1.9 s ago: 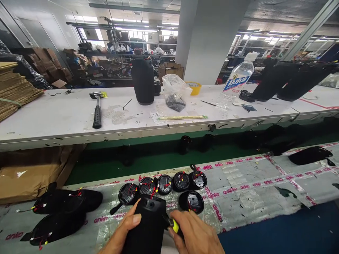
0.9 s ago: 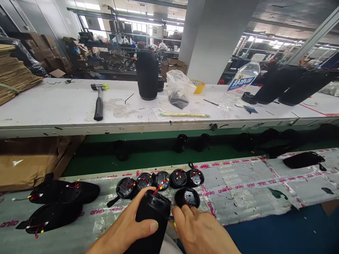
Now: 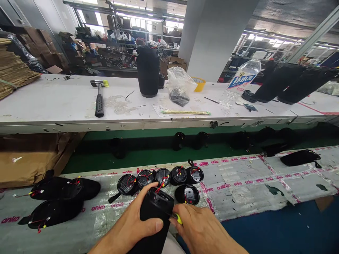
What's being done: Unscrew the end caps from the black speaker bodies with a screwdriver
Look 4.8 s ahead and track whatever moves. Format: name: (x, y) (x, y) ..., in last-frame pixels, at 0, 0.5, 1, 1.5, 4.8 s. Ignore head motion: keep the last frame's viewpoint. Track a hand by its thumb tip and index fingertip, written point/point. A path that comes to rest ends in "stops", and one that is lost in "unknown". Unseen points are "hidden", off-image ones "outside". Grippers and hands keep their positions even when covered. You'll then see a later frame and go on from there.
yellow and black screwdriver: (179, 219) (183, 216) (181, 203) (172, 213) (163, 206)
black speaker body: (153, 222) (152, 222) (148, 220) (146, 218) hidden
black speaker body: (116, 147) (116, 147) (116, 147) (116, 147) (143, 210)
left hand: (162, 219)/(159, 184) (161, 218)/(159, 186) (150, 215)/(164, 190) (151, 211)/(156, 185) (144, 198)/(142, 174)
right hand: (175, 215)/(174, 218) (178, 214)/(174, 211) (174, 206)/(171, 198) (170, 214)/(170, 208) (162, 206)/(160, 199)

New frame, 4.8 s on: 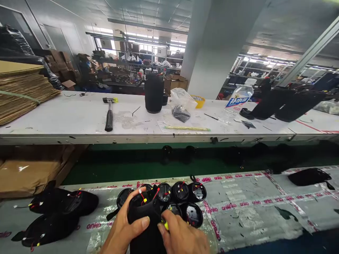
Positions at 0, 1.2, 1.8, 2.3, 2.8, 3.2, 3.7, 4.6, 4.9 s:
yellow and black screwdriver: (166, 225) (160, 234) (161, 236) (163, 238) (165, 241) (168, 240) (186, 218) (189, 225) (180, 239)
black speaker body: (145, 227) (143, 230) (138, 229) (139, 237) (141, 241) (144, 242) (149, 234) (154, 234) (152, 237)
left hand: (148, 214)/(145, 188) (148, 227)/(144, 195) (138, 208)/(135, 192) (138, 225)/(146, 202) (141, 228)/(148, 202) (150, 237)/(153, 204) (142, 227)/(156, 202) (148, 223)/(155, 198) (146, 224)/(158, 201)
right hand: (164, 224)/(163, 217) (160, 226)/(163, 225) unknown

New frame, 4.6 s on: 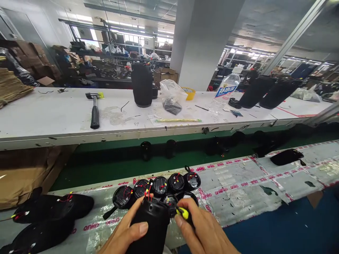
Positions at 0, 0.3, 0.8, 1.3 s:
yellow and black screwdriver: (184, 213) (177, 228) (172, 229) (174, 235)
left hand: (143, 218)/(150, 192) (141, 219)/(153, 195) (150, 228)/(153, 195) (156, 231)/(153, 196)
right hand: (179, 217)/(174, 208) (174, 227)/(175, 222) (177, 228)/(177, 229) (185, 231)/(178, 230)

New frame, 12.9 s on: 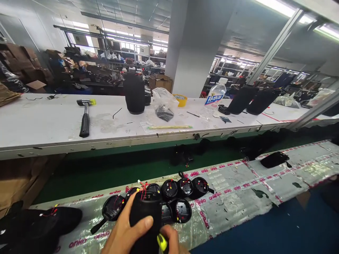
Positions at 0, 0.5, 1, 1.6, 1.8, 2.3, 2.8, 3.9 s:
yellow and black screwdriver: hidden (175, 247) (169, 247) (166, 246) (175, 240) (175, 246) (174, 249) (183, 241)
black speaker body: (145, 222) (143, 234) (141, 248) (145, 248) (144, 247) (148, 247) (149, 248) (160, 238)

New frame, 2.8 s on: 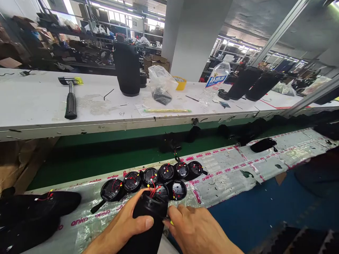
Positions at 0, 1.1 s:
yellow and black screwdriver: (171, 222) (178, 215)
black speaker body: (147, 223) (157, 214)
left hand: (153, 218)/(160, 192) (159, 211)/(165, 185)
right hand: (169, 221)/(172, 222) (174, 218)/(176, 215)

